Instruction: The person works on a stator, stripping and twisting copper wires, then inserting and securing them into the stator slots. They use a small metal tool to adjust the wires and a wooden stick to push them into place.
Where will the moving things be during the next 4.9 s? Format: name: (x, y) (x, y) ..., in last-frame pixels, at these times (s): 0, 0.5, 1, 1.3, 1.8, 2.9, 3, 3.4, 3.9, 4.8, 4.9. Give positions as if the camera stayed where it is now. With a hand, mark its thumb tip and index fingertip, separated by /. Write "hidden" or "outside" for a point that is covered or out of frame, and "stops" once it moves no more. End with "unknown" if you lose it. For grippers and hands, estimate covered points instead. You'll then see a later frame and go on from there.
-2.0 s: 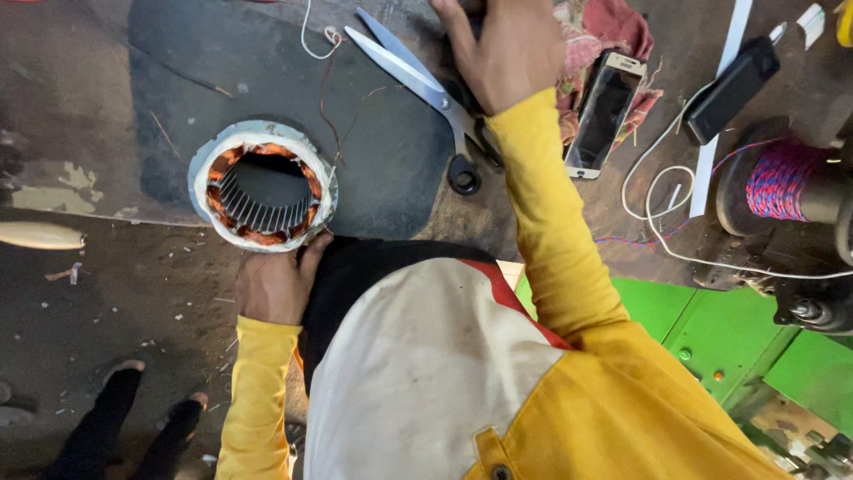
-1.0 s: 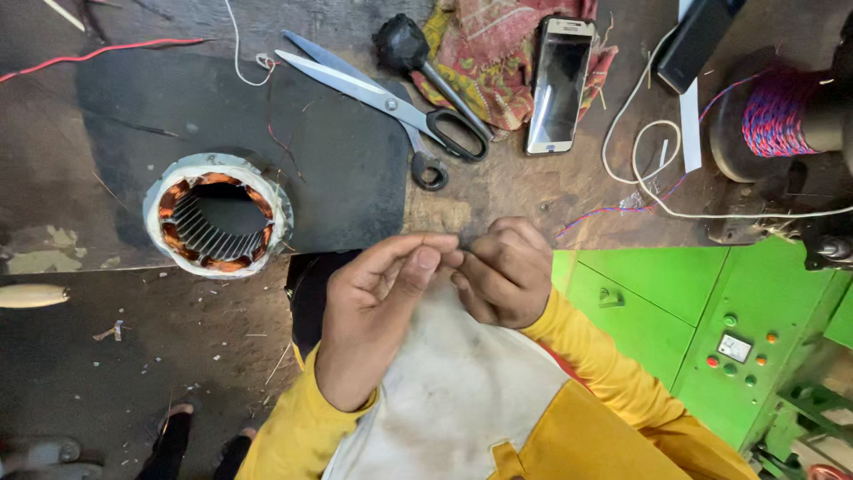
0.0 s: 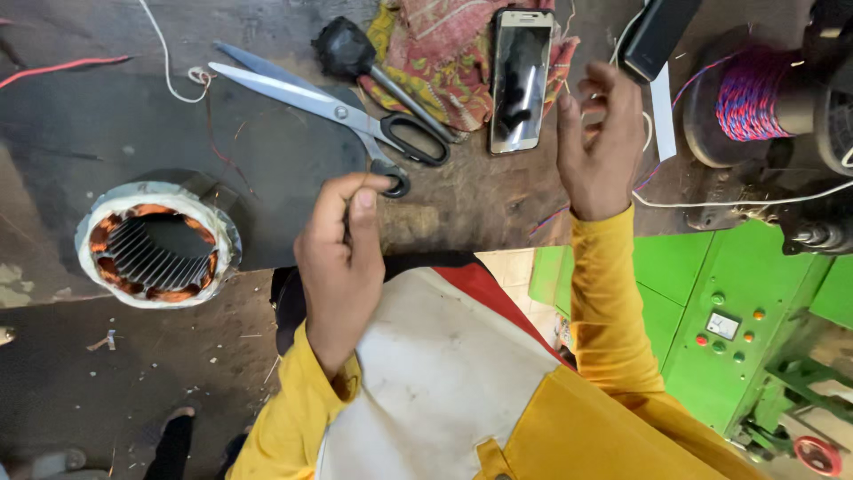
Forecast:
gold smartphone: (521, 80) (529, 71) (599, 57) (604, 59) (593, 20) stops
red and yellow floral cloth: (444, 56) (444, 56) (444, 56) (444, 56) (456, 40) (483, 44) (481, 44) (511, 46) (488, 29) (447, 46) (427, 49)
long thin copper wire: (397, 197) (397, 179) (397, 160) (412, 157) (419, 152) (458, 160) (457, 160) (493, 150) (468, 120) (381, 121) (144, 425)
left hand: (365, 195)/(378, 189) (403, 158)/(407, 143) (388, 178)/(378, 168) (395, 178)/(390, 167) (400, 169)/(394, 156) (449, 148)/(451, 124) (447, 147)/(448, 131) (388, 69)/(386, 54) (454, 119)/(455, 102) (373, 127)/(369, 110) (386, 153)/(384, 133)
right hand: (562, 99)/(594, 67) (505, 135)/(576, 51) (565, 121)/(626, 42) (571, 114)/(638, 47) (486, 3)/outside (476, 154)/(466, 147) (470, 156)/(462, 148) (517, 145)/(506, 136) (502, 122)/(492, 112) (522, 84)/(521, 76) (529, 51)/(530, 41)

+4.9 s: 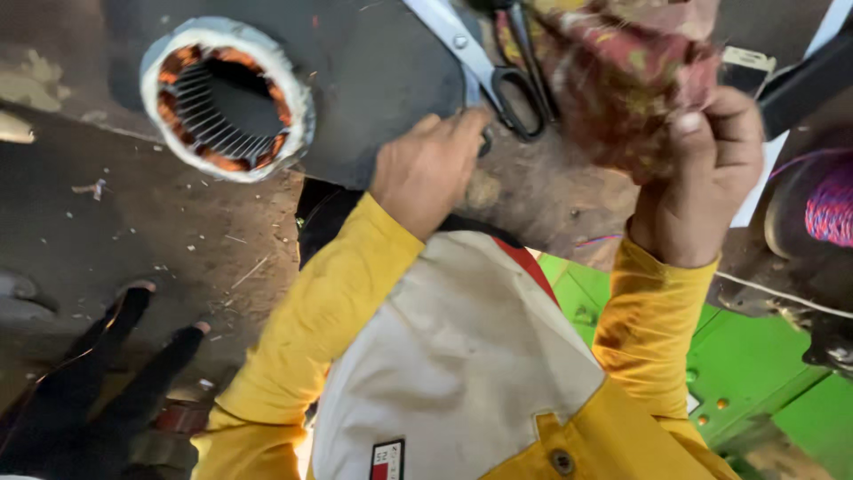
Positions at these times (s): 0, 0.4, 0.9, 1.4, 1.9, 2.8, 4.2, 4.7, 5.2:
red and yellow floral cloth: (629, 83) (563, 66) (436, 119) (402, 101) (440, 101) (506, 59) (525, 27) stops
long thin copper wire: (113, 317) (63, 379) (253, 186) (233, 183) (164, 264) (248, 135) (290, 113) (314, 147) (314, 185)
left hand: (474, 142)/(484, 121) (382, 223)/(378, 198) (254, 213)/(261, 177) (250, 203)/(267, 163) (258, 201)/(276, 178) (222, 170)/(255, 154) (244, 143)/(272, 130) (245, 159)/(255, 162) (269, 211)/(266, 197)
right hand: (680, 116)/(687, 107) (460, 131)/(463, 128) (285, 189)/(272, 168) (244, 167)/(225, 144) (247, 157)/(243, 144) outside (335, 121)/(312, 93) (369, 137)/(367, 97) (370, 158)/(380, 113)

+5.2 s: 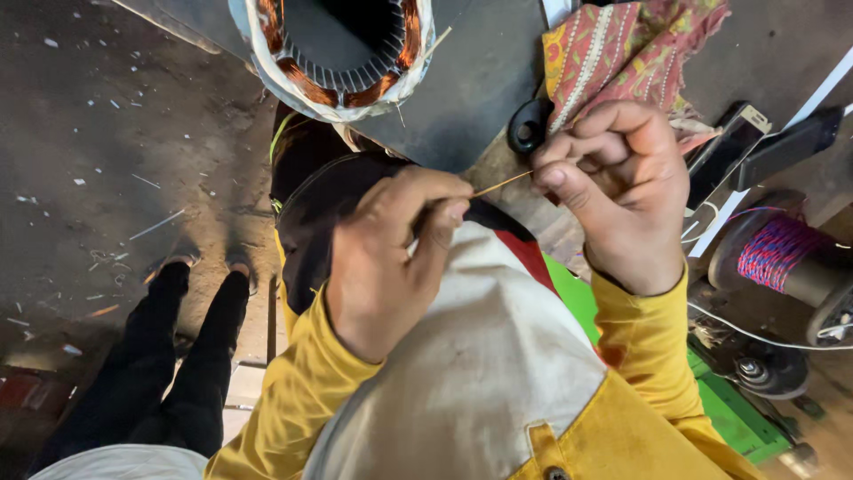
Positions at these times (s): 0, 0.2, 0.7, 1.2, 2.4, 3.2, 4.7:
long thin copper wire: (496, 187) (490, 196) (426, 219) (338, 265) (152, 152) (138, 161) (146, 151)
left hand: (455, 204)/(454, 189) (446, 226)/(450, 215) (360, 207)/(384, 211) (355, 323)/(335, 301) (291, 116)/(262, 101) (275, 143)/(271, 97) (271, 160)/(269, 99)
right hand: (546, 172)/(581, 136) (575, 165)/(614, 139) (456, 290)/(461, 245) (434, 279)/(431, 263) (345, 99)/(331, 87) (319, 100)/(322, 78) (335, 90)/(349, 76)

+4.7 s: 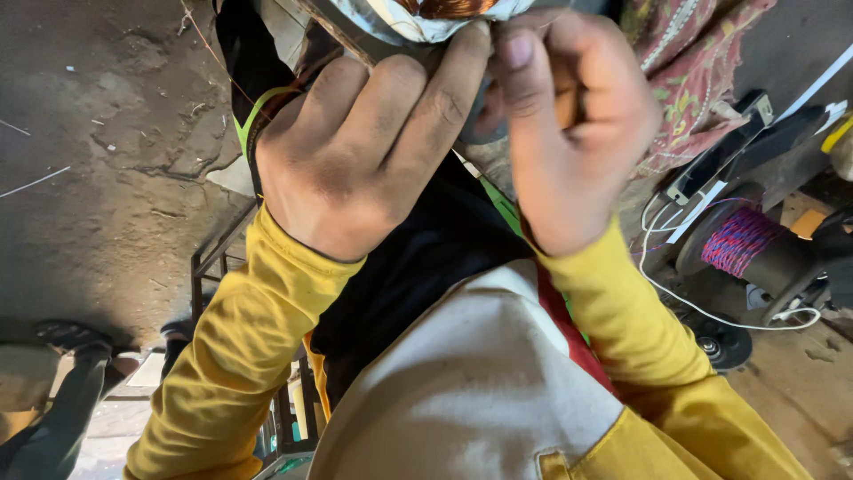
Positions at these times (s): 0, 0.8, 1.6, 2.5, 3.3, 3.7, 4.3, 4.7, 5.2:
long thin copper wire: (233, 87) (292, 159) (342, 155) (338, 145) (240, 54) (241, 49) (251, 55) (262, 37) (273, 73)
left hand: (401, 123)/(459, 41) (401, 92)/(464, 25) (395, 87)/(456, 41) (401, 83)/(459, 24) (421, 92)/(466, 30) (412, 91)/(470, 29) (423, 96)/(483, 23) (418, 94)/(494, 28) (448, 79)/(487, 31)
right hand: (509, 42)/(537, 27) (486, 49)/(501, 35) (516, 72)/(536, 54) (495, 66)/(504, 53) (498, 63)/(513, 45) (534, 72)/(528, 68) (490, 70)/(505, 54) (510, 65)/(531, 47) (503, 80)/(518, 72)

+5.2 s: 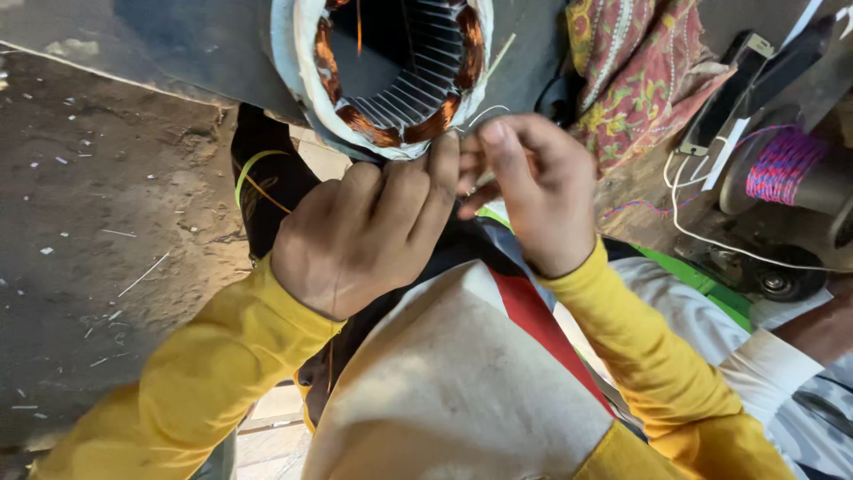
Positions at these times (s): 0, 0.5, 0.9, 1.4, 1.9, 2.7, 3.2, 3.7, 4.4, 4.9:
long thin copper wire: (277, 204) (286, 207) (322, 263) (316, 255) (316, 253) (286, 211) (292, 262) (313, 280) (305, 268) (302, 272)
left hand: (414, 175)/(435, 133) (420, 174)/(453, 130) (420, 176)/(455, 136) (428, 178)/(454, 139) (414, 180)/(459, 139) (415, 177)/(445, 150) (409, 182)/(443, 122) (406, 187)/(443, 131) (427, 189)/(463, 143) (430, 188)/(467, 144)
right hand: (470, 142)/(484, 129) (476, 135)/(479, 131) (476, 140)/(497, 123) (490, 149)/(472, 153) (474, 138)/(494, 119) (470, 139)/(489, 128) (468, 129)/(478, 125) (488, 140)/(505, 120) (515, 136)/(533, 118) (485, 150)/(497, 133)

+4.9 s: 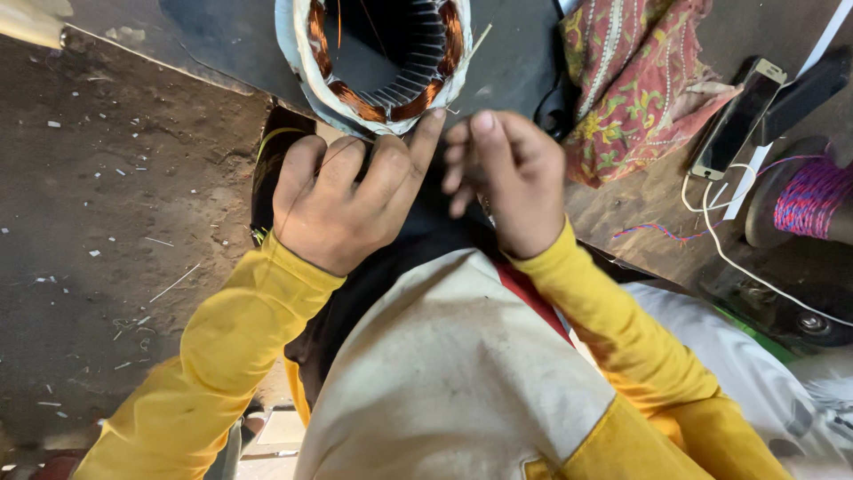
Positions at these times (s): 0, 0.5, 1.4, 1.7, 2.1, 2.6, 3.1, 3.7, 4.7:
long thin copper wire: (277, 237) (280, 214) (296, 229) (293, 184) (307, 144) (301, 124) (305, 119) (313, 119) (314, 112)
left hand: (393, 160)/(422, 115) (392, 157)/(422, 112) (396, 153)/(419, 126) (413, 147)/(433, 109) (429, 124)/(432, 87) (440, 116)/(438, 82) (444, 120)/(441, 84) (438, 127)/(441, 92) (445, 129)/(449, 94)
right hand: (455, 134)/(467, 119) (436, 117)/(445, 97) (462, 118)/(477, 102) (455, 113)/(471, 93) (466, 120)/(483, 101) (447, 130)/(448, 126) (454, 114)/(473, 92) (458, 115)/(472, 99) (461, 135)/(464, 121)

